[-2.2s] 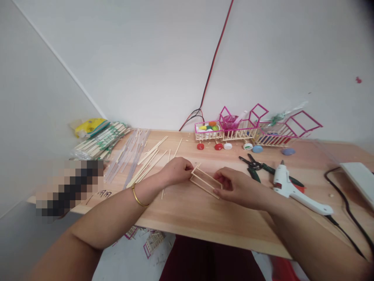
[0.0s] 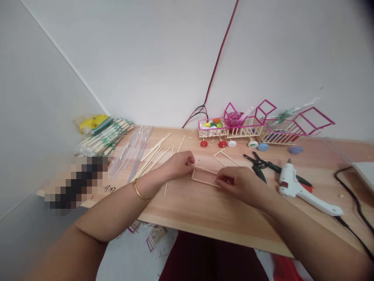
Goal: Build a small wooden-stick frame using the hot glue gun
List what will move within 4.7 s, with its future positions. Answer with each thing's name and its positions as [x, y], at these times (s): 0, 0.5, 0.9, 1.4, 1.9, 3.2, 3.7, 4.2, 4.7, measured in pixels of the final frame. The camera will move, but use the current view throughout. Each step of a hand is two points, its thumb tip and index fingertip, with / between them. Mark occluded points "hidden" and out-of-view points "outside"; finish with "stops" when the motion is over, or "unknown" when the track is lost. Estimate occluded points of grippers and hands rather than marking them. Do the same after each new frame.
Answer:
bunch of long wooden sticks: [153, 156] [153, 156] [153, 156] [153, 156] [153, 156] [158, 151] [167, 149] [159, 154] [159, 154]
bunch of translucent glue sticks: [140, 153] [140, 153] [140, 153] [140, 153] [140, 153] [140, 153] [140, 153] [150, 146] [157, 141]
left hand: [193, 168]/[194, 166] [191, 178]/[190, 179] [191, 180]/[191, 181] [191, 179]/[190, 181] [201, 159]/[186, 169] [163, 142]/[160, 143] [167, 146]/[168, 147] unknown
right hand: [220, 180]/[220, 185] [226, 178]/[227, 182] [221, 186]/[223, 190] [219, 185]/[222, 190] [233, 168]/[231, 173] [234, 159]/[245, 169] [233, 160]/[246, 171] stops

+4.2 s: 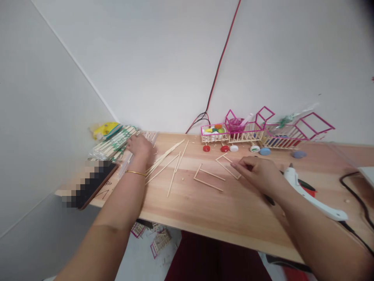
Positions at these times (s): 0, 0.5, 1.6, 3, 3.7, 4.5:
short wooden stick piece: hidden hidden hidden hidden [209, 164] [228, 178]
bunch of translucent glue sticks: [155, 151] [162, 145] [161, 158] stops
right hand: [234, 164]/[246, 174] [233, 165]/[245, 174] [232, 165]/[244, 175] [232, 166]/[243, 175] [228, 168]/[224, 166] [228, 171]/[229, 171]

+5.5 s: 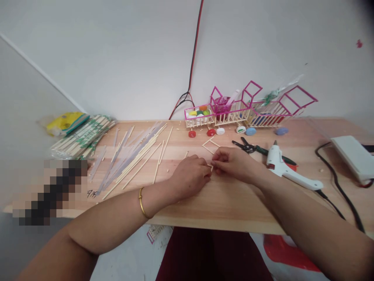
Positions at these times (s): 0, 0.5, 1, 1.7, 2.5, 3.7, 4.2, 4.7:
white hot glue gun: [286, 169] [286, 169] [286, 169] [286, 169] [286, 169] [286, 169] [286, 170] [313, 163]
left hand: [211, 176]/[208, 179] [210, 177]/[209, 178] [210, 177]/[208, 179] [210, 178]/[208, 179] [210, 177]/[208, 179] [203, 157]/[201, 159] [201, 156]/[200, 157] [200, 155]/[199, 156]
right hand: [211, 163]/[215, 164] [215, 163]/[214, 164] [217, 164]/[214, 165] [217, 165]/[211, 167] [218, 168]/[215, 170] [236, 146]/[232, 144] [293, 174]/[287, 164] [322, 169]/[315, 161]

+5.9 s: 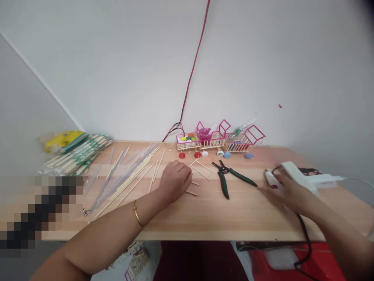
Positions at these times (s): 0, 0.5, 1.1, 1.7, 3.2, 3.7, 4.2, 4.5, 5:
white hot glue gun: [275, 181] [283, 181] [260, 171] stops
dark green-handled cutters: [226, 173] [226, 173] [226, 173] [224, 174] [199, 174] [200, 175] [228, 166] [243, 183] [243, 182]
right hand: [268, 185]/[273, 180] [280, 184]/[280, 177] [263, 168]/[268, 169] [223, 186]/[231, 172] [207, 187]/[198, 167] [209, 186]/[202, 172] [231, 178]/[233, 165] [236, 184]/[240, 172] [195, 174]/[197, 176]

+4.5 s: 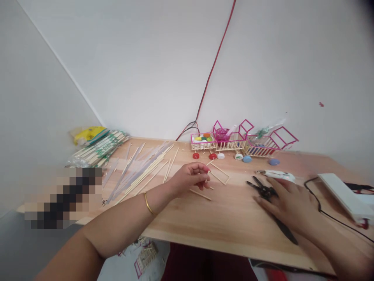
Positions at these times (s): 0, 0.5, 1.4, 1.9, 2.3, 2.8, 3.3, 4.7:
U-shaped wooden stick frame: [200, 192] [200, 192] [200, 192] [206, 193] [208, 193] [209, 194] [208, 191] [199, 186]
short wooden stick piece: [208, 173] [210, 175] [212, 192] stops
left hand: [211, 177]/[208, 173] [212, 180]/[207, 177] [212, 186]/[208, 184] [208, 192]/[208, 193] [212, 197]/[211, 198] [213, 198]/[211, 198] [212, 197]/[210, 198] [192, 158]/[194, 155]
right hand: [258, 193]/[262, 180] [211, 176]/[212, 179] [216, 188]/[213, 192] [215, 191]/[212, 197] [215, 191]/[213, 196] [213, 192]/[214, 198] [218, 191]/[214, 182] [211, 198]/[209, 184]

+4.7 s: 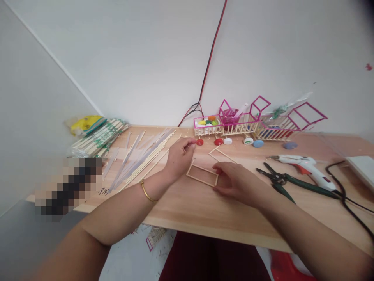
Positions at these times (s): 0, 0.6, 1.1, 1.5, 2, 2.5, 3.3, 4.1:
U-shaped wooden stick frame: [202, 175] [202, 175] [206, 179] [206, 179] [206, 179] [205, 177] [206, 179] [210, 178]
left hand: [194, 145]/[197, 141] [199, 150]/[202, 148] [208, 171]/[210, 172] [208, 173]/[208, 174] [207, 173]/[208, 176] [210, 164]/[206, 166] [210, 175]/[208, 177] [210, 175]/[209, 177]
right hand: [216, 187]/[214, 171] [216, 186]/[211, 166] [224, 172]/[217, 174] [218, 175]/[211, 175] [218, 175]/[212, 177] [225, 163]/[223, 166] [214, 177]/[221, 184] [226, 177]/[230, 183]

